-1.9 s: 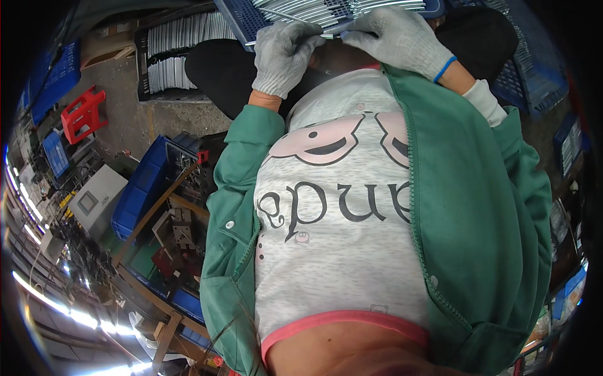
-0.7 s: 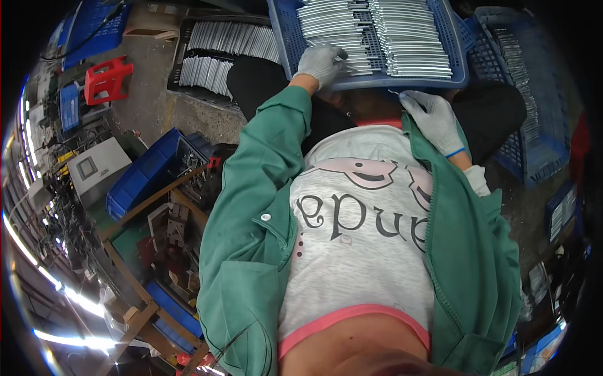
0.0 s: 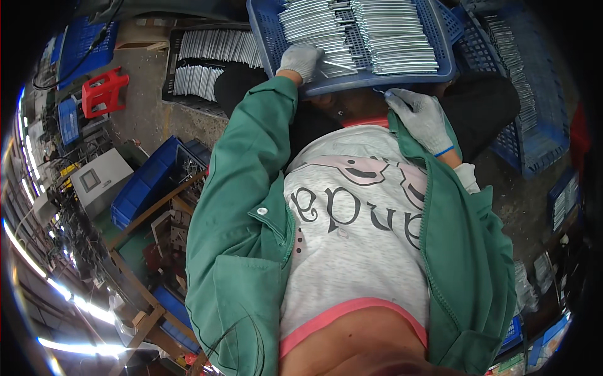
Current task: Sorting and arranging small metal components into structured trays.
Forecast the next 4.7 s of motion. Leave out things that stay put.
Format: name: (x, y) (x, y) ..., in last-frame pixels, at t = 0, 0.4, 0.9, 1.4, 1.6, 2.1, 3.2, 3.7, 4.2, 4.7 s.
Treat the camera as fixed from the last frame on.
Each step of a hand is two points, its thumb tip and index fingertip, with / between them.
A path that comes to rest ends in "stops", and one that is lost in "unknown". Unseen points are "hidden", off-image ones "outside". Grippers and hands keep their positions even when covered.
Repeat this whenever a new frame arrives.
small blue-handled pick tool: (383, 92) (380, 94) (379, 92) (381, 95) (380, 95) (378, 97) (355, 98) (359, 86) (352, 97) (353, 92)
bundle of silver metal tubes: hidden hidden hidden (412, 60) (417, 61) (413, 51) (313, 56) (306, 79) (309, 93) (308, 98)
left hand: (316, 59)/(316, 56) (318, 60)/(314, 59) (388, 50)/(382, 34) (413, 69)/(402, 47) (421, 76)/(409, 56) (415, 65)/(412, 52) (327, 67)/(329, 58) (312, 91)/(311, 87) (312, 96)/(313, 86) (315, 101)/(316, 89)
right hand: (390, 99)/(393, 95) (389, 102)/(391, 97) (387, 100)/(388, 97) (387, 104)/(390, 97) (387, 104)/(388, 101) (385, 105)/(388, 100) (359, 105)/(368, 100) (365, 89)/(371, 86) (365, 97)/(368, 89) (358, 97)/(361, 92)

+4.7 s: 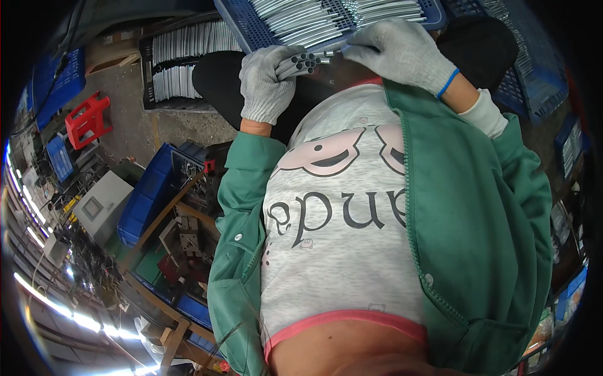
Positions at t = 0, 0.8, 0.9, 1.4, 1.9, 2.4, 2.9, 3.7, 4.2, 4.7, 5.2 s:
small blue-handled pick tool: (343, 49) (354, 43) (356, 42) (349, 35) (346, 39) (344, 49) (343, 42) (355, 31) (348, 38) (348, 41) (348, 49)
bundle of silver metal tubes: (294, 66) (300, 30) (300, 30) (284, 33) (291, 43) (293, 48) (290, 47) (293, 28) (297, 37) (297, 45) (296, 48)
left hand: (302, 68)/(301, 55) (292, 36)/(293, 25) (294, 37)/(293, 27) (292, 47)/(293, 32) (294, 49)/(296, 41) (297, 51)/(296, 41) (296, 49)/(295, 40) (299, 39)/(298, 32) (309, 50)/(310, 41) (302, 48)/(301, 43) (302, 57)/(300, 45)
right hand: (349, 52)/(351, 48) (361, 47)/(364, 41) (363, 46)/(367, 40) (358, 42)/(364, 33) (359, 44)/(364, 35) (356, 55)/(356, 46) (347, 45)/(347, 40) (360, 37)/(364, 30) (356, 39)/(359, 31) (357, 44)/(360, 39) (356, 49)/(362, 44)

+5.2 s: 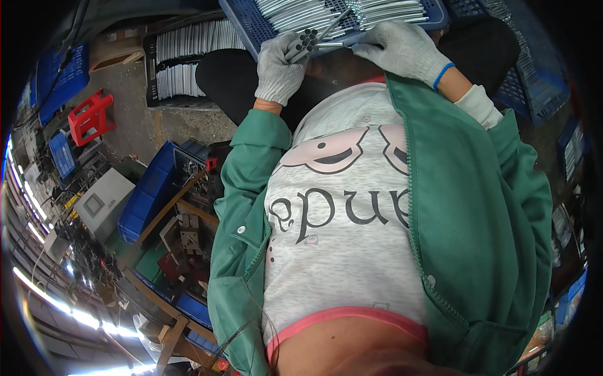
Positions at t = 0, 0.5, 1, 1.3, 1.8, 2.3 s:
small blue-handled pick tool: (351, 47) (361, 35) (371, 44) (370, 45) (375, 48) (367, 37)
bundle of silver metal tubes: (300, 46) (298, 13) (311, 29) (297, 28) (306, 28) (307, 34)
left hand: (305, 55)/(304, 43) (297, 22)/(294, 16) (324, 34)/(319, 31) (300, 29)/(298, 28) (311, 26)/(305, 27) (322, 49)/(321, 29)
right hand: (359, 47)/(365, 43) (368, 41)/(376, 36) (380, 50)/(384, 47) (380, 51)/(383, 47) (382, 52)/(386, 48) (372, 44)/(380, 35)

